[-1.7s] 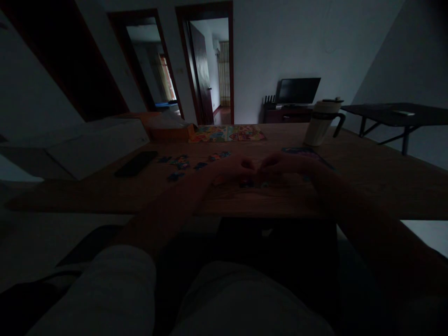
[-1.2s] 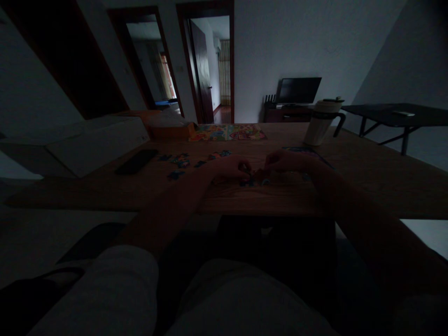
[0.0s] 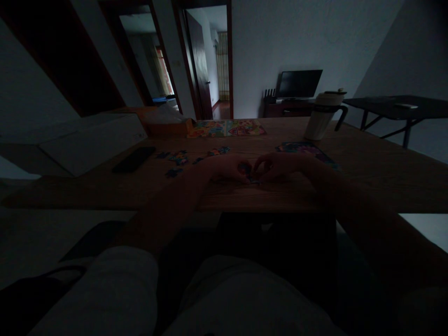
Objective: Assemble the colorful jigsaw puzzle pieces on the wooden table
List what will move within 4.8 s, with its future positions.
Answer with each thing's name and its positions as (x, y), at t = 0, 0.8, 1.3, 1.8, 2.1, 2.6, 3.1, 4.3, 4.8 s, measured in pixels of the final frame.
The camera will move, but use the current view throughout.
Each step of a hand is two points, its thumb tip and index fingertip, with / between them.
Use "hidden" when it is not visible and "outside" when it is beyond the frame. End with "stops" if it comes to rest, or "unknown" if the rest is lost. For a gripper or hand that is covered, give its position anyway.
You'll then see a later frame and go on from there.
dark multicolored puzzle piece: (255, 179) (257, 178) (255, 176) (257, 177) (258, 176) (259, 166) (260, 165) (268, 157) (267, 157)
right hand: (260, 182)/(255, 173) (265, 182)/(258, 173) (261, 185)/(255, 175) (265, 184)/(263, 179) (266, 184)/(262, 178) (262, 171)/(260, 164) (267, 173)/(256, 168) (272, 162)/(269, 161) (272, 162)/(269, 161)

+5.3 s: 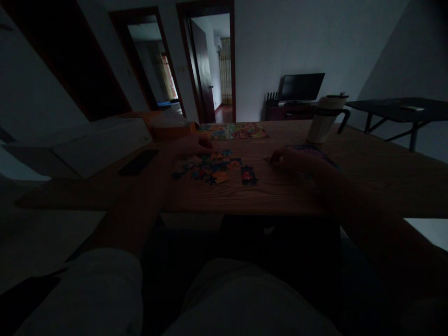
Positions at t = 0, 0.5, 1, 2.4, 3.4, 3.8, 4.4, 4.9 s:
teal and orange puzzle piece: (204, 149) (258, 172) (267, 165) (271, 173) (271, 173) (271, 168) (269, 167) (271, 163)
green and orange puzzle piece: hidden hidden hidden (215, 150) (257, 153) (230, 135) (227, 155) hidden
left hand: (214, 154)/(213, 152) (259, 165)/(249, 165) (258, 189)/(258, 178) (218, 160)/(220, 146) (267, 153)/(266, 146) (228, 132)/(229, 128) (231, 166)/(225, 163) (234, 158)/(228, 158)
right hand: (273, 165)/(270, 164) (268, 160)/(265, 158) (268, 159)/(268, 160) (271, 167)/(270, 167) (275, 169)/(265, 161) (271, 165)/(268, 163) (268, 163)/(266, 160) (269, 151)/(269, 148)

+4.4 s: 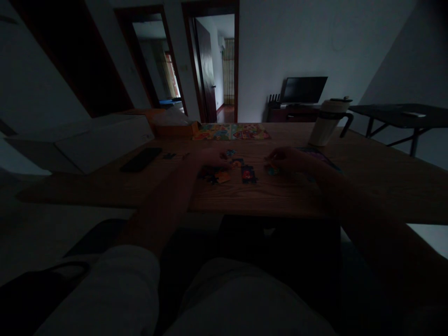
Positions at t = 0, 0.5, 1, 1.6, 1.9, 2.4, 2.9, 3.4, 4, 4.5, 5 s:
blue and red puzzle section: (249, 175) (249, 175) (250, 172) (241, 156) hidden hidden hidden hidden hidden hidden hidden
blue puzzle piece: hidden hidden (269, 158) (267, 168) (265, 175) (264, 176) (271, 171) (260, 176) stops
orange puzzle piece: hidden hidden hidden hidden hidden (252, 156) (250, 172) (254, 176) stops
left hand: (233, 167)/(227, 163) (236, 159)/(230, 159) (257, 182)/(258, 168) (242, 161)/(240, 160) (257, 151)/(249, 153) (256, 149)/(255, 141) (253, 165)/(255, 161) (256, 170)/(258, 166) (258, 163)/(253, 162) (255, 162)/(252, 152) unknown
right hand: (270, 164)/(268, 161) (272, 152)/(272, 150) (267, 157)/(270, 159) (266, 166)/(267, 166) (267, 173)/(263, 171) (267, 176)/(265, 174) (271, 168)/(267, 162) (272, 162)/(269, 158) (259, 171)/(252, 161) (256, 172)/(248, 147) (259, 167)/(256, 168)

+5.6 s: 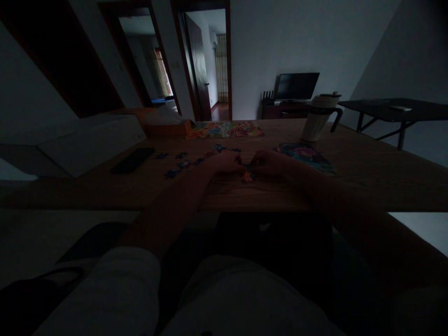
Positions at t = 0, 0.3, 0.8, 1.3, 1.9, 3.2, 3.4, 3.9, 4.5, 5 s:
blue puzzle piece: (252, 175) (252, 174) (252, 174) (252, 175) (253, 174) (263, 174) (263, 174) hidden hidden hidden
orange puzzle piece: (247, 176) (246, 176) (246, 176) (247, 176) (247, 176) (257, 175) stops
left hand: (246, 170)/(240, 167) (244, 171)/(240, 168) (244, 171)/(241, 166) (246, 172)/(244, 166) (243, 185)/(244, 174) (257, 181)/(257, 178) (257, 170)/(255, 165) (246, 164)/(246, 161) (239, 174)/(244, 166) (241, 175)/(244, 167)
right hand: (253, 170)/(251, 168) (254, 170)/(252, 169) (255, 168)/(253, 168) (263, 153)/(260, 152) (268, 161)/(266, 158) (266, 160)/(266, 154) (262, 154)/(264, 151) (260, 155)/(259, 155) (267, 159)/(263, 155) (266, 160)/(260, 156)

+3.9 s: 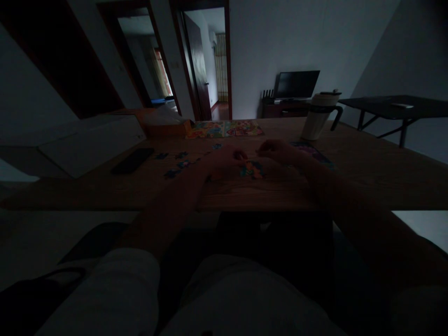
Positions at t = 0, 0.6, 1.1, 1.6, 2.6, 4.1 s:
left hand: (246, 164)/(246, 161) (239, 173)/(244, 166) (241, 174)/(244, 166) (259, 185)/(260, 176) (259, 196)/(263, 185) (258, 196)/(259, 181)

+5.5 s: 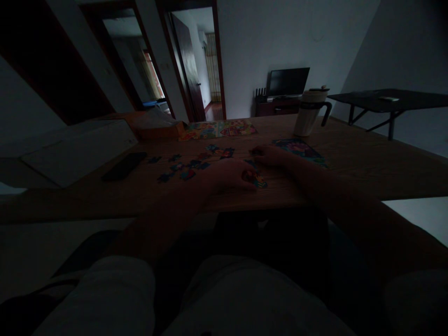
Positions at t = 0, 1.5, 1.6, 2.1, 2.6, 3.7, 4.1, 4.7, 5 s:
left hand: (257, 190)/(257, 176) (235, 152)/(233, 151) (234, 151)/(231, 152) (237, 151)/(235, 152) (238, 156)/(237, 153) (240, 158)/(238, 151) (242, 161)/(241, 151) (236, 175)/(240, 167) (236, 172)/(241, 166)
right hand: (253, 158)/(251, 152) (249, 156)/(246, 154) (249, 156)/(248, 151) (251, 155)/(246, 148) (248, 156)/(247, 148) (249, 153)/(248, 140) (243, 158)/(240, 150) (252, 158)/(248, 154) (252, 160)/(249, 157)

